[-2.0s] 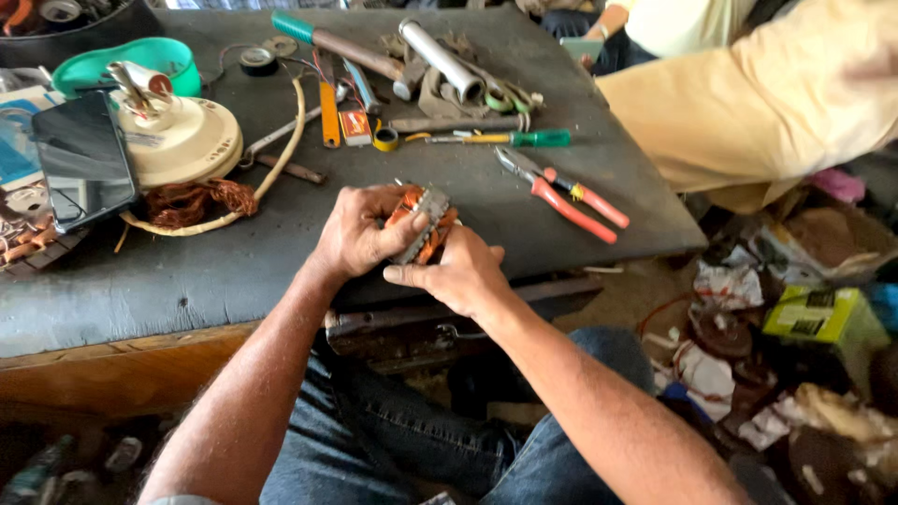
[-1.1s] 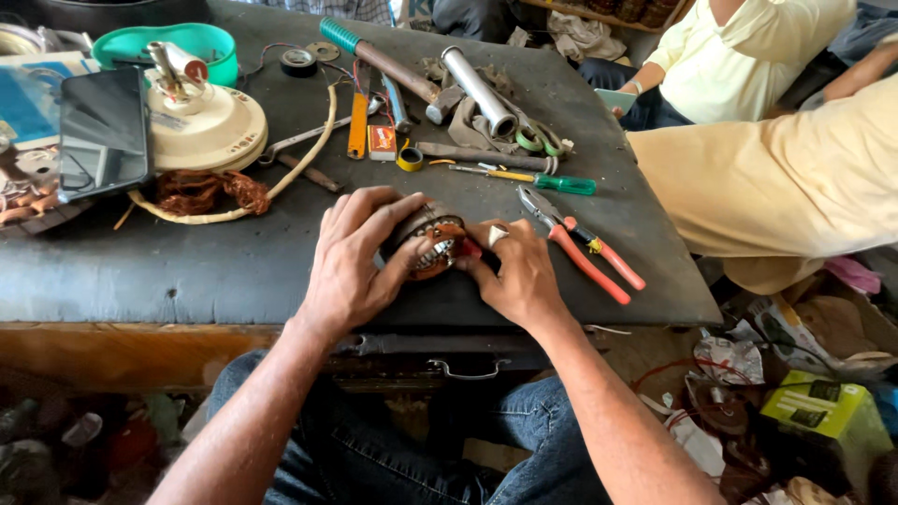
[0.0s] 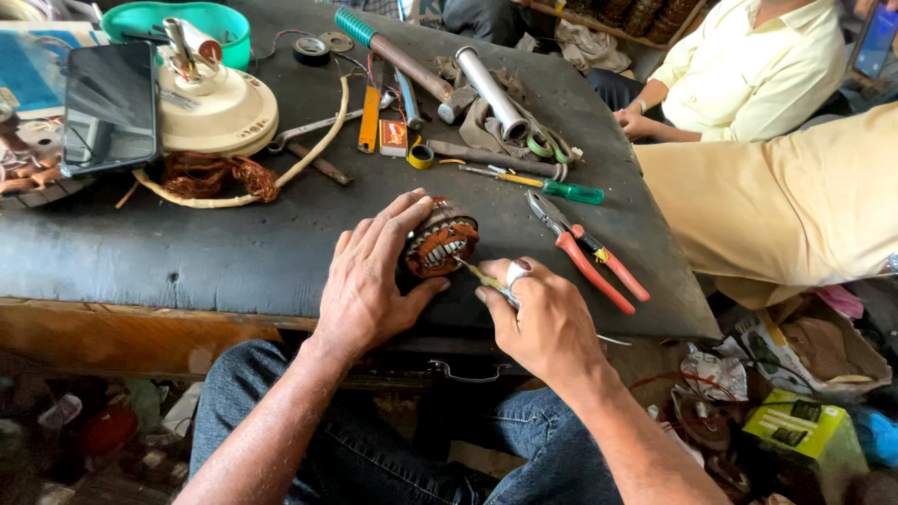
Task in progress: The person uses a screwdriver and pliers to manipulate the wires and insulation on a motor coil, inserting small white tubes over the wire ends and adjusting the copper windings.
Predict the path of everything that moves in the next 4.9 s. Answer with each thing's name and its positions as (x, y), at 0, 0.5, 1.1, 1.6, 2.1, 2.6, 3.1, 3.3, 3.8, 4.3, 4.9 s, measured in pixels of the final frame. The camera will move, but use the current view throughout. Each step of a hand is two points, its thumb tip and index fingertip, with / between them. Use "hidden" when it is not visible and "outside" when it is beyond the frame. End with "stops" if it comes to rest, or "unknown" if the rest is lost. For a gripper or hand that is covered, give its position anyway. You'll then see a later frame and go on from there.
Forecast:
yellow tester screwdriver with red cap: (495, 286) (494, 278) (489, 280) (482, 270) (484, 277) (481, 296) (475, 279) (469, 271) (510, 291) stops
left hand: (442, 288)/(424, 201) (457, 200)/(454, 216) (457, 201)/(452, 212) (456, 199)/(454, 211) (451, 195)/(455, 203) (441, 186)/(450, 195) (441, 188)/(447, 198) (449, 194)/(451, 206) (443, 202)/(467, 206) (427, 211)/(454, 208) (434, 219)/(454, 205)
right hand: (484, 287)/(486, 268) (481, 279)/(479, 269) (477, 283)/(479, 277) (483, 280)/(477, 264) (469, 278)/(472, 268) (466, 291)/(471, 280) (466, 277)/(473, 278) (461, 263)/(468, 266) (497, 294)/(505, 289) stops

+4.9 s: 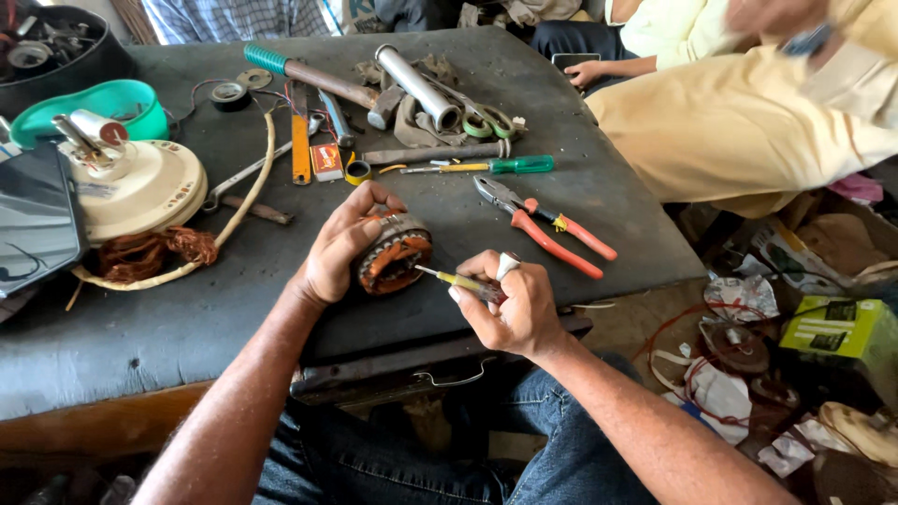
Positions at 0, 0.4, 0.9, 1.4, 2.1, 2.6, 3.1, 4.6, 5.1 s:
yellow tester screwdriver with red cap: (467, 285) (468, 283) (467, 284) (468, 285) (469, 284) (466, 281) (464, 280) (454, 274) (449, 277)
left hand: (374, 229)/(397, 208) (377, 226)/(384, 217) (361, 222)/(380, 214) (368, 219)/(361, 211) (358, 214)/(354, 242) (356, 209)/(391, 190) (367, 207)/(395, 204) (392, 218)/(402, 202) (386, 212)/(402, 198)
right hand: (457, 289)/(466, 283) (459, 290)/(467, 284) (460, 290)/(469, 284) (461, 291)/(471, 286) (461, 289)/(470, 286) (458, 289)/(467, 281) (456, 284)/(464, 277) (438, 281)/(444, 267) (432, 284)/(437, 274)

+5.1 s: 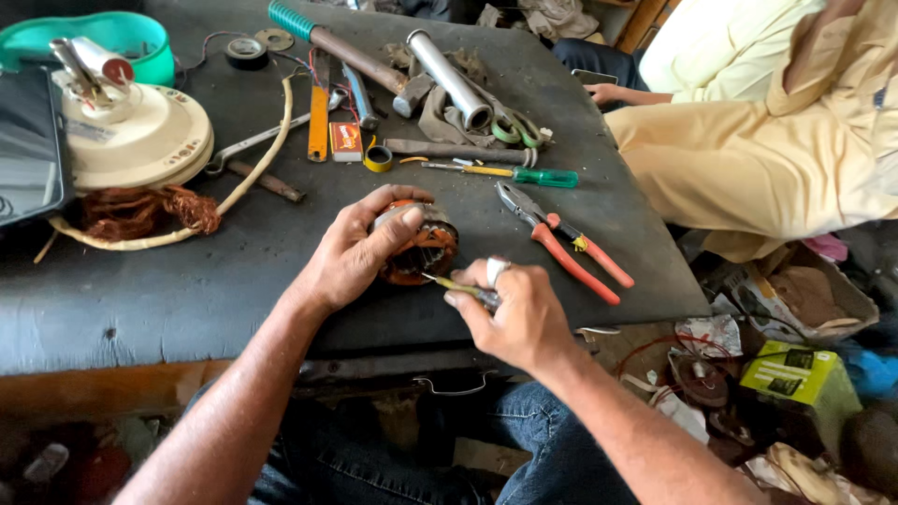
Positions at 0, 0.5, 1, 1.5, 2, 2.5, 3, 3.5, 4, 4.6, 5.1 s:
motor stator with copper windings: (418, 244) (424, 240) (416, 237) (425, 234) (432, 246) (423, 253) (416, 249) (407, 250) (404, 253) stops
yellow tester screwdriver with red cap: (469, 290) (463, 289) (457, 284) (442, 265) (475, 258) (504, 253) (513, 258) stops
left hand: (416, 215)/(429, 201) (416, 205)/(422, 196) (403, 200)/(411, 195) (407, 195)/(414, 193) (435, 221)/(432, 203) (429, 224)/(426, 203) (408, 230)/(419, 198) (397, 229)/(405, 199) (402, 213)/(393, 210) (406, 224)/(418, 216) (400, 224)/(413, 216)
right hand: (451, 295)/(457, 285) (449, 287)/(463, 284) (441, 285)/(453, 282) (441, 278)/(448, 270) (447, 276)/(451, 272) (507, 266)/(514, 244) (524, 280)/(525, 272) (633, 392)/(617, 372) (487, 385)/(473, 341) (417, 350)/(428, 271) (453, 352)/(411, 277)

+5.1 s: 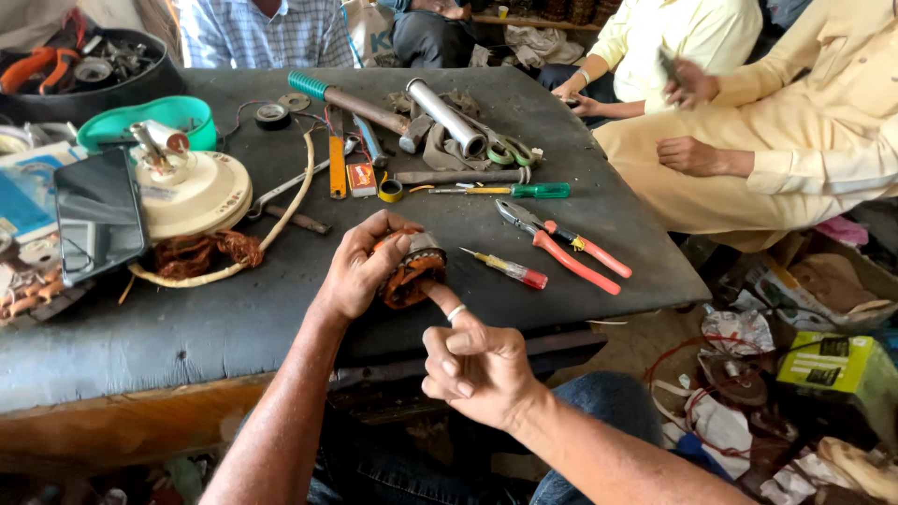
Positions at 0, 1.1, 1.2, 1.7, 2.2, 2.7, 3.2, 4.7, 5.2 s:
yellow tester screwdriver with red cap: (509, 269) (509, 269) (509, 269) (509, 269) (509, 269) (509, 269) (505, 284) (443, 297) (461, 296)
right hand: (456, 341)/(418, 284) (460, 345)/(407, 283) (456, 344)/(408, 285) (434, 350)/(434, 292) (439, 357)/(450, 283) (464, 314)/(459, 306) (513, 304)/(507, 279) (429, 300)/(437, 298) (449, 302)/(459, 295)

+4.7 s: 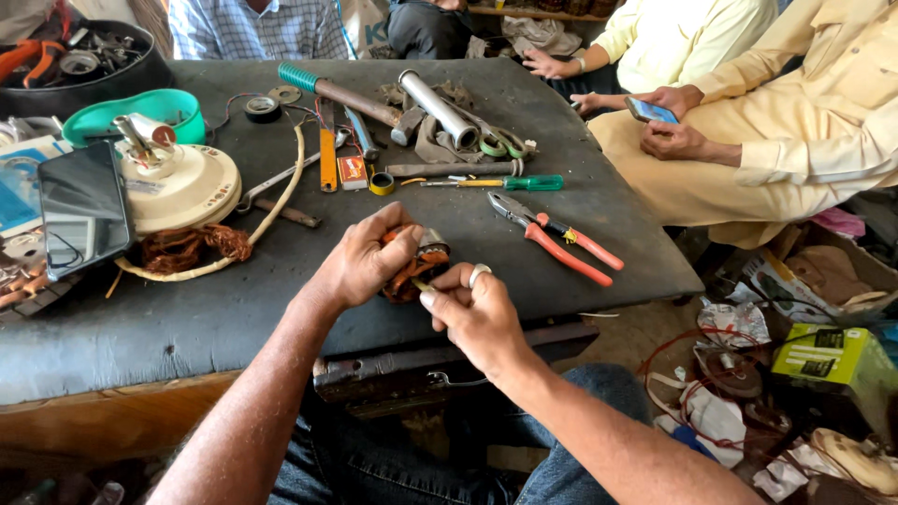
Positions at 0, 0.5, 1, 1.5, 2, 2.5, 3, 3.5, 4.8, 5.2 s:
motor stator with copper windings: (414, 262) (410, 266) (415, 265) (408, 259) (411, 267) (425, 279) stops
yellow tester screwdriver with red cap: (438, 293) (456, 292) (450, 285) (494, 239) (509, 250) stops
left hand: (414, 235)/(405, 239) (403, 227)/(419, 221) (413, 236)/(419, 226) (393, 220)/(408, 234) (420, 260)/(396, 237) (454, 314)/(364, 242) (443, 320)/(389, 260) (443, 315)/(422, 289) (430, 303)/(425, 286) (385, 292)/(375, 251)
right hand: (423, 296)/(432, 294) (443, 298)/(453, 291) (429, 288)/(440, 279) (493, 257)/(491, 227) (473, 281)/(446, 286) (467, 280)/(452, 288) (473, 276)/(449, 279) (468, 280)/(451, 285) stops

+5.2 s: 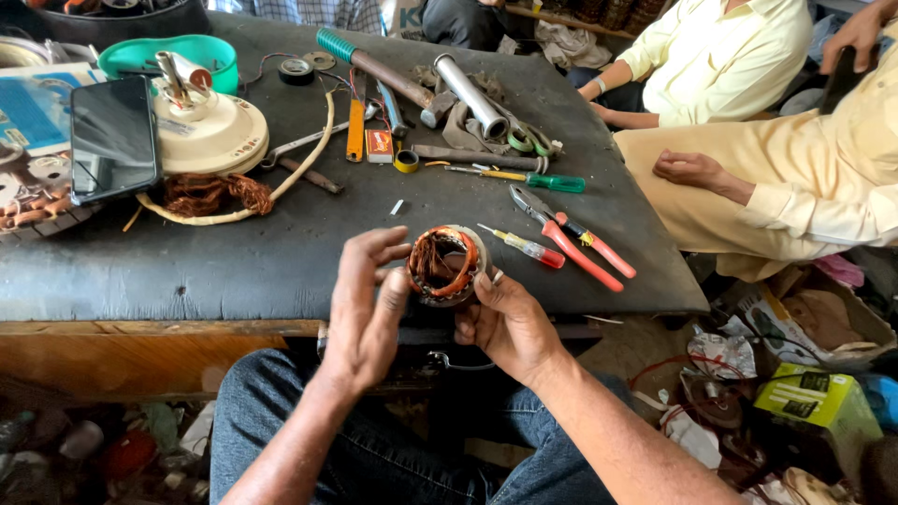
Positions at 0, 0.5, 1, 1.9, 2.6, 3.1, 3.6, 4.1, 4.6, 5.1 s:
motor stator with copper windings: (446, 265) (433, 285) (428, 283) (417, 260) (424, 232) (421, 235) (411, 239) stops
yellow tester screwdriver with red cap: (526, 247) (526, 247) (526, 247) (526, 247) (524, 256) (517, 274) (475, 294) (459, 286) (459, 282) (449, 281)
left hand: (408, 274)/(400, 233) (441, 338)/(423, 271) (433, 340)/(416, 273) (409, 285)/(404, 238) (385, 256)/(406, 188) (422, 281)/(411, 258) (418, 284)/(408, 263) (417, 282)/(410, 244) (416, 281)/(416, 251) (423, 282)/(407, 262)
right hand: (485, 277)/(461, 276) (441, 318)/(428, 276) (435, 318)/(423, 264) (424, 327)/(418, 290) (522, 265)/(523, 242) (513, 284)/(516, 262) (472, 303)/(474, 281) (454, 294)/(454, 274) (454, 292)/(455, 273) (449, 298)/(454, 282)

